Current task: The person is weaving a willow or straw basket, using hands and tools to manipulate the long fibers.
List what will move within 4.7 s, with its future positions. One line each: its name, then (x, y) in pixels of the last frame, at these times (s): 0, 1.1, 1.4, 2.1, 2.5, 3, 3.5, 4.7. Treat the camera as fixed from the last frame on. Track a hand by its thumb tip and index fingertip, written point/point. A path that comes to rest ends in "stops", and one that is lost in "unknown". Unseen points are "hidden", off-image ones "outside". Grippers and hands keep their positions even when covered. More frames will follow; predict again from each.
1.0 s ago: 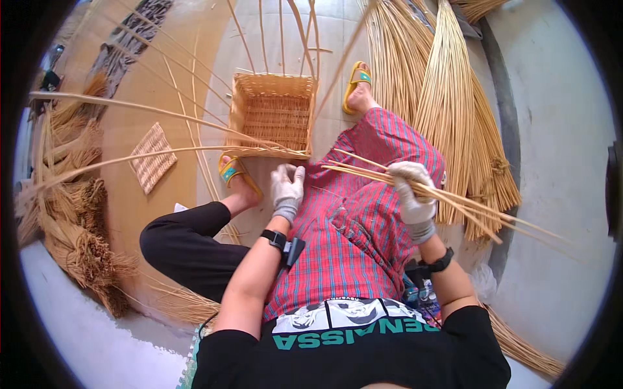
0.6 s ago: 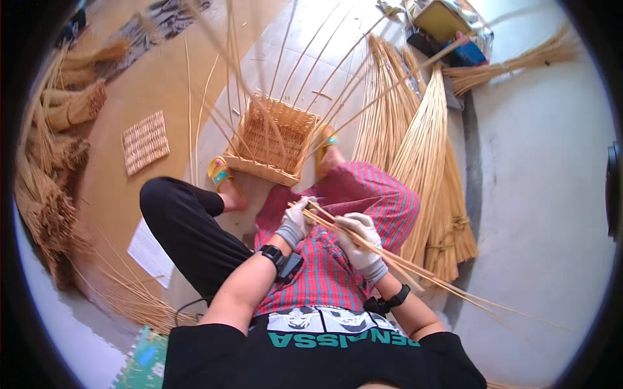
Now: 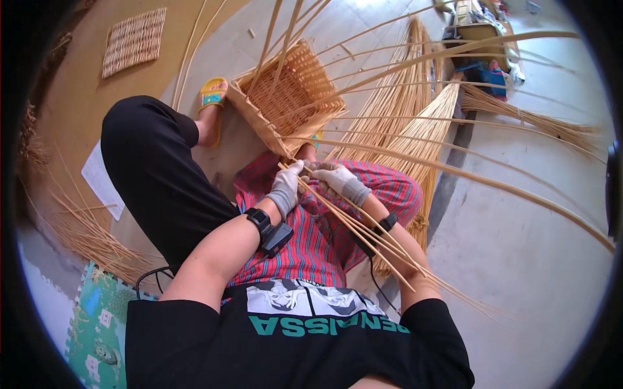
square wicker basket: (287, 97) (290, 103) (292, 99) (295, 94) (294, 94) (294, 97) (295, 92) (289, 82)
small bunch of willow rods: (350, 222) (361, 227) (367, 235) (355, 246) (355, 247) (354, 243) (363, 217) (366, 215)
single long willow rod: hidden hidden hidden (379, 263) (378, 262) (380, 259) (373, 208) (414, 170)
left hand: (299, 160)/(306, 162) (305, 168)/(313, 169) (305, 173)/(311, 176) (305, 174)/(310, 178) (306, 176)/(312, 180) (306, 176)/(310, 180) (303, 150)/(311, 158) (299, 149)/(311, 162)
right hand: (312, 173)/(311, 175) (319, 179)/(315, 183) (313, 178)/(313, 186) (312, 170)/(306, 185) (311, 174)/(308, 187) (308, 169)/(304, 183) (313, 153)/(309, 161) (312, 166)/(312, 173)

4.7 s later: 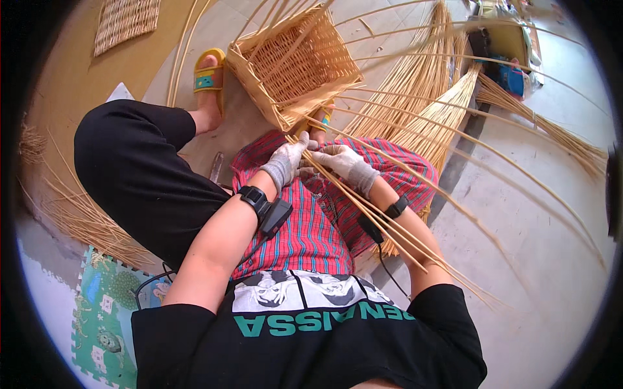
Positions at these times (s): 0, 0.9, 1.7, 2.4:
small bunch of willow rods: (365, 206) (367, 231) (362, 205) (363, 214)
left hand: (302, 134)/(314, 148) (295, 144)/(291, 142) (295, 134)/(305, 139) (297, 138)/(305, 142)
right hand: (315, 154)/(314, 160) (300, 157)/(303, 164) (305, 144)/(307, 153) (298, 142)/(301, 155)

